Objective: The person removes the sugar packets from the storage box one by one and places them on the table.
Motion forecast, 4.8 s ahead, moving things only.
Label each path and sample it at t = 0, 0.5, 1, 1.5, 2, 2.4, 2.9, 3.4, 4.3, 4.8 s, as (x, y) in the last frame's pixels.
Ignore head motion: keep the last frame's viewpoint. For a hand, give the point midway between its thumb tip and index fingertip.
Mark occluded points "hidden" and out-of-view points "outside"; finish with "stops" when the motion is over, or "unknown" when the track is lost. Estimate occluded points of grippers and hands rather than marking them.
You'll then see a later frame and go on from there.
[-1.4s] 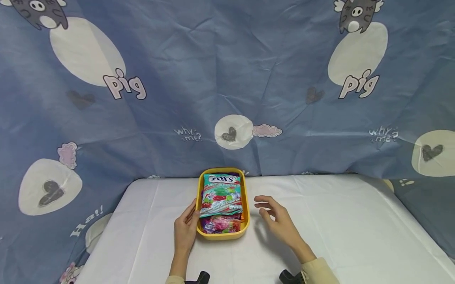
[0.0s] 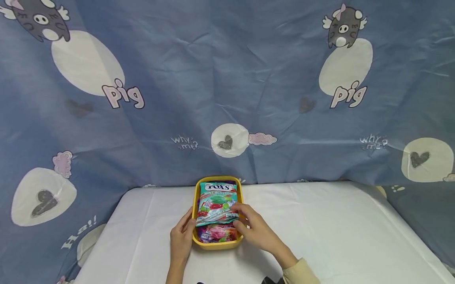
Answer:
right hand: (228, 215) (224, 211) (223, 211) (220, 207) (220, 204) (221, 204) (227, 198) (225, 196) (228, 196) (229, 197)

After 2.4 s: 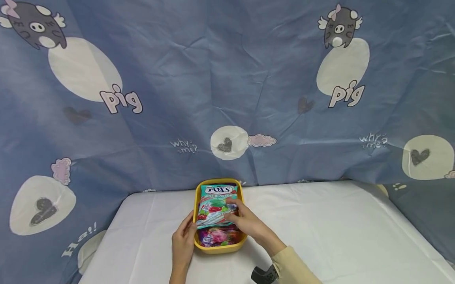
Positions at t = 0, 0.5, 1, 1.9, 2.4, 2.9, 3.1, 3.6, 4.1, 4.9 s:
teal Fox's mint candy bag: (218, 205) (218, 204) (218, 204) (219, 205) (221, 206) (225, 205) (226, 205) (231, 203) (234, 200) (240, 198)
right hand: (221, 206) (227, 201) (226, 199) (228, 199) (230, 200) (233, 199) (235, 198) (240, 196) (244, 193) (249, 192)

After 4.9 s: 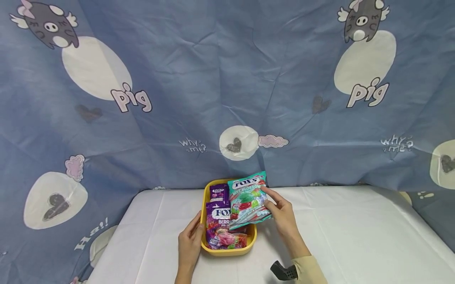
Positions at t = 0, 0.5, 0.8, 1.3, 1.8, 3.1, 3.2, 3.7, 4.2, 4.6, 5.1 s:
teal Fox's mint candy bag: (249, 200) (251, 200) (253, 199) (255, 198) (259, 198) (265, 197) (267, 197) (270, 198) (272, 198) (274, 199) (273, 203)
right hand: (258, 194) (260, 194) (262, 193) (266, 193) (270, 192) (277, 190) (278, 190) (281, 190) (283, 190) (284, 191) (282, 195)

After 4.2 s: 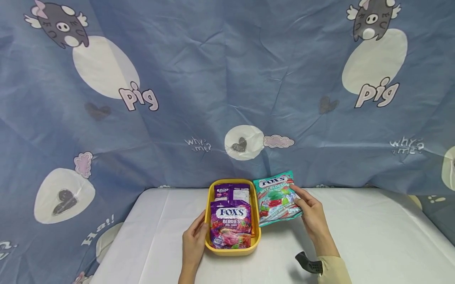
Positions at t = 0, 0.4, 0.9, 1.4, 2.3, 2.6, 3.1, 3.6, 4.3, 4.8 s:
teal Fox's mint candy bag: (277, 199) (279, 200) (278, 204) (277, 208) stops
right hand: (288, 191) (290, 192) (288, 196) (286, 200) (287, 204) (287, 205) (287, 206) (287, 206) (290, 201) (289, 195)

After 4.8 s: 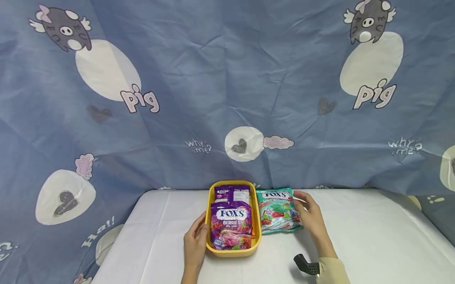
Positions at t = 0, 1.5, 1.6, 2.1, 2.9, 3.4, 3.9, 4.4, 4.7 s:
right hand: (289, 196) (259, 198) (258, 198) (250, 201) (235, 213) (229, 220) stops

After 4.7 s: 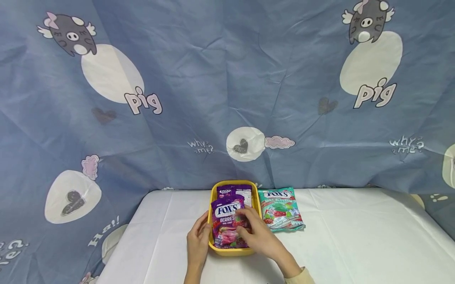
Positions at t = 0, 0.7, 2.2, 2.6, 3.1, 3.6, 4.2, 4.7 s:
purple Fox's berries candy bag: (231, 222) (231, 222) (241, 212) (248, 208) (255, 206) (263, 204) (269, 203) (277, 202)
right hand: (231, 220) (232, 223) (249, 203) (256, 200) (265, 197) (273, 195) (278, 194) (286, 194)

